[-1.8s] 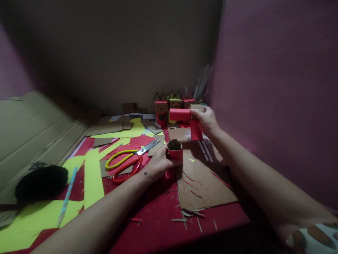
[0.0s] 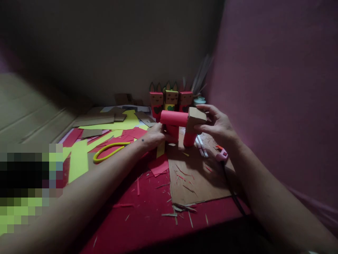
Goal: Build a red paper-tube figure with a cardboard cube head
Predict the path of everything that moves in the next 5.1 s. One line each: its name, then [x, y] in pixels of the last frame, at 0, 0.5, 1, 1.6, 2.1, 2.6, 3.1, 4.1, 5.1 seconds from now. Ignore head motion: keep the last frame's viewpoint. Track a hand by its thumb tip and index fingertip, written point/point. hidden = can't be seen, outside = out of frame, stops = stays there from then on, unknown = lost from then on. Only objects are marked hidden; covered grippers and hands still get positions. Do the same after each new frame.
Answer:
left hand: [177, 141]/[175, 134] [176, 141]/[173, 134] [175, 133]/[165, 106] [172, 118]/[172, 109] [173, 121]/[172, 111] [174, 127]/[172, 110] [171, 132]/[171, 110] [174, 132]/[172, 120] [177, 140]/[173, 130]
right hand: [194, 129]/[196, 109] [193, 128]/[195, 110] [192, 131]/[197, 104] [190, 133]/[199, 105] [189, 137]/[192, 114] [188, 136]/[191, 119] [190, 140]/[191, 121] [193, 128]/[196, 105] [194, 130]/[196, 107]

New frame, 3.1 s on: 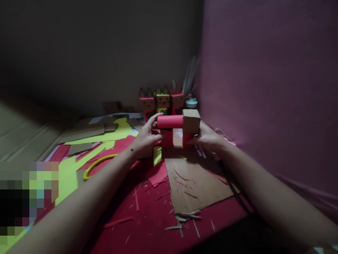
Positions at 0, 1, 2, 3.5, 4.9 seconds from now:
short red paper-covered tube: [166, 138] [167, 139] [167, 137] [172, 131] [171, 134]
left hand: [166, 137]/[164, 114] [170, 137]/[167, 124] [174, 144]/[169, 134] [177, 145]/[170, 131] [177, 144]/[169, 128]
right hand: [187, 143]/[185, 123] [188, 130]/[189, 107] [189, 132]/[189, 109] [193, 131]/[197, 104] [191, 131]/[196, 103]

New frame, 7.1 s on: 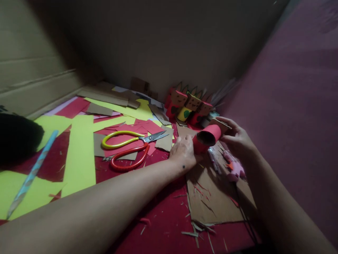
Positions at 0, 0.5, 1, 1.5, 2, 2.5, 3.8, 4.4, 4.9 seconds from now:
short red paper-covered tube: [200, 145] [201, 146] [200, 146] [200, 146] [200, 146] [199, 146] [194, 148] [183, 145] [185, 149]
red tube figure with cardboard cube head: [215, 132] [214, 131] [214, 132] [214, 131] [214, 132] [213, 132] [204, 130] [203, 123] [196, 113]
left hand: [202, 157]/[194, 141] [207, 157]/[194, 140] [204, 156]/[196, 140] [206, 156]/[196, 140] [203, 155]/[196, 140] [204, 156]/[195, 137] [204, 159]/[197, 145] [192, 157]/[185, 144] [191, 162]/[188, 145]
right hand: [216, 138]/[217, 119] [215, 137]/[216, 118] [215, 138]/[217, 117] [214, 137]/[217, 115] [214, 138]/[216, 118] [216, 139]/[223, 111] [211, 141]/[219, 116] [205, 128]/[215, 115] [196, 120]/[206, 107]

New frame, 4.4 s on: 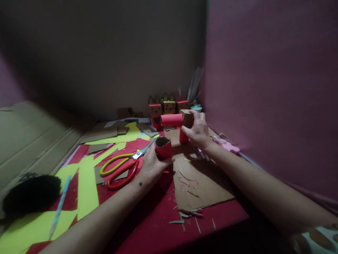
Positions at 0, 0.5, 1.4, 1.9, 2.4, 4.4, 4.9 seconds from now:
scissors with yellow and red handles: [135, 157] [135, 157] [135, 157] [136, 162] [137, 168] [146, 172] [145, 170]
short red paper-covered tube: [164, 150] [165, 153] [178, 154] [183, 157] [187, 155] [190, 158] [189, 158]
red tube figure with cardboard cube head: [181, 121] [176, 114] [162, 137] stops
left hand: [174, 157]/[166, 148] [174, 162]/[167, 148] [150, 164]/[151, 150] unknown
right hand: [182, 126]/[186, 111] [176, 121]/[181, 106] [172, 162]/[169, 150] [185, 162]/[175, 153] [189, 154]/[177, 151] [190, 155]/[177, 157] [190, 154]/[175, 155]

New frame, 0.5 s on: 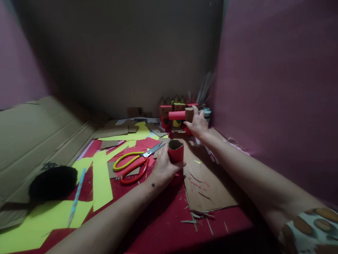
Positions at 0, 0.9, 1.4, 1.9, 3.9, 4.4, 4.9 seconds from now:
scissors with yellow and red handles: [145, 155] [145, 155] [147, 160] [149, 166] [158, 170] [156, 169] [157, 166]
short red paper-covered tube: [176, 153] [191, 154] [198, 158] [201, 155] [204, 159] [203, 159] [201, 156]
red tube figure with cardboard cube head: [185, 116] [174, 137] stops
left hand: [184, 162]/[178, 149] [163, 163]/[163, 150] unknown
right hand: [185, 123]/[191, 108] [186, 161]/[182, 150] [200, 162]/[188, 154] [203, 154]/[190, 151] [205, 156]/[190, 157] [204, 154]/[188, 155] [202, 152]/[189, 152]

